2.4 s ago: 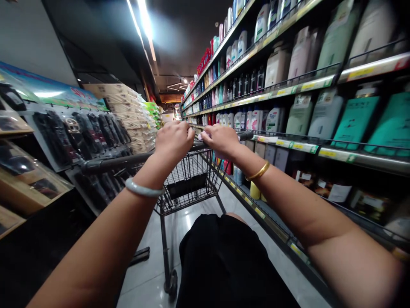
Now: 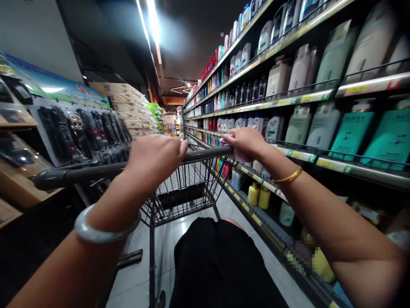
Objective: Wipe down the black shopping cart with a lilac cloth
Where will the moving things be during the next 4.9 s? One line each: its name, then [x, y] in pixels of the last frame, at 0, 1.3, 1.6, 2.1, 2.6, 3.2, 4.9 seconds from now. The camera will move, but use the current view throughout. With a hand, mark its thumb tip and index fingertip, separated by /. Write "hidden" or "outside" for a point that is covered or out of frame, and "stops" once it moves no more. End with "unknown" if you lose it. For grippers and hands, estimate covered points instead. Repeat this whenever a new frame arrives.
black wire shopping cart: [181, 184] [177, 192] [175, 194] [171, 192] [173, 191] [178, 193] hidden
lilac cloth: [240, 154] [203, 153] [200, 158] [189, 180] [182, 183] [177, 180] [170, 192]
left hand: [185, 143]/[172, 155] [152, 152]/[145, 167] [149, 154]/[141, 168] [149, 154]/[142, 171] [148, 153]/[134, 173] [147, 154]/[128, 172] unknown
right hand: [222, 137]/[228, 143] [194, 152]/[194, 135] [195, 172]/[194, 160] [196, 179]/[186, 177] [190, 185]/[178, 176] [183, 182]/[175, 170] [175, 195]/[170, 184]

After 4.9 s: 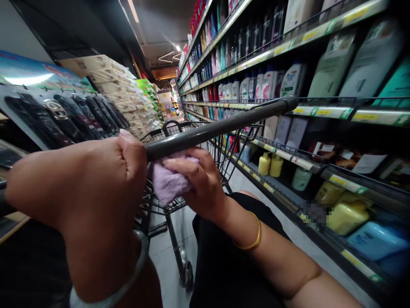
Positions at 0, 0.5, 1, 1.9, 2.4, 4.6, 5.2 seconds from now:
black wire shopping cart: hidden hidden [189, 168] [191, 158] [183, 160] [202, 161] [189, 158]
lilac cloth: [171, 179] [193, 154] [241, 92] [227, 104] [204, 116] hidden [202, 126]
right hand: [180, 181]/[169, 170] [199, 160]/[190, 137] [244, 100]/[238, 74] [230, 103]/[225, 96] [208, 117]/[201, 104] unknown

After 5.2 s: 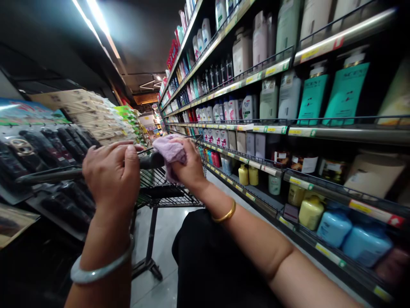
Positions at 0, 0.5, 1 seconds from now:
lilac cloth: [170, 152] [170, 159] [171, 164]
left hand: [132, 147]/[143, 151] [152, 150]/[151, 163] [146, 153]/[144, 167]
right hand: [170, 158]/[170, 142] [171, 164]/[170, 151] [172, 170]/[170, 157]

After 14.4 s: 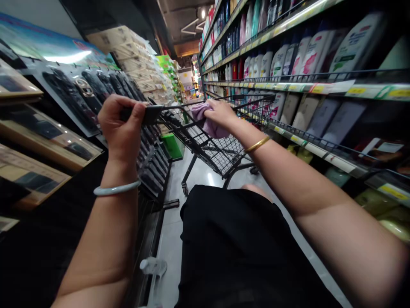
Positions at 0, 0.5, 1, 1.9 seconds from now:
black wire shopping cart: [215, 141] [209, 137] [206, 133] [198, 136]
lilac cloth: [208, 119] [180, 114] [181, 117] [182, 123]
right hand: [205, 112]/[204, 109] [188, 114]/[184, 112] unknown

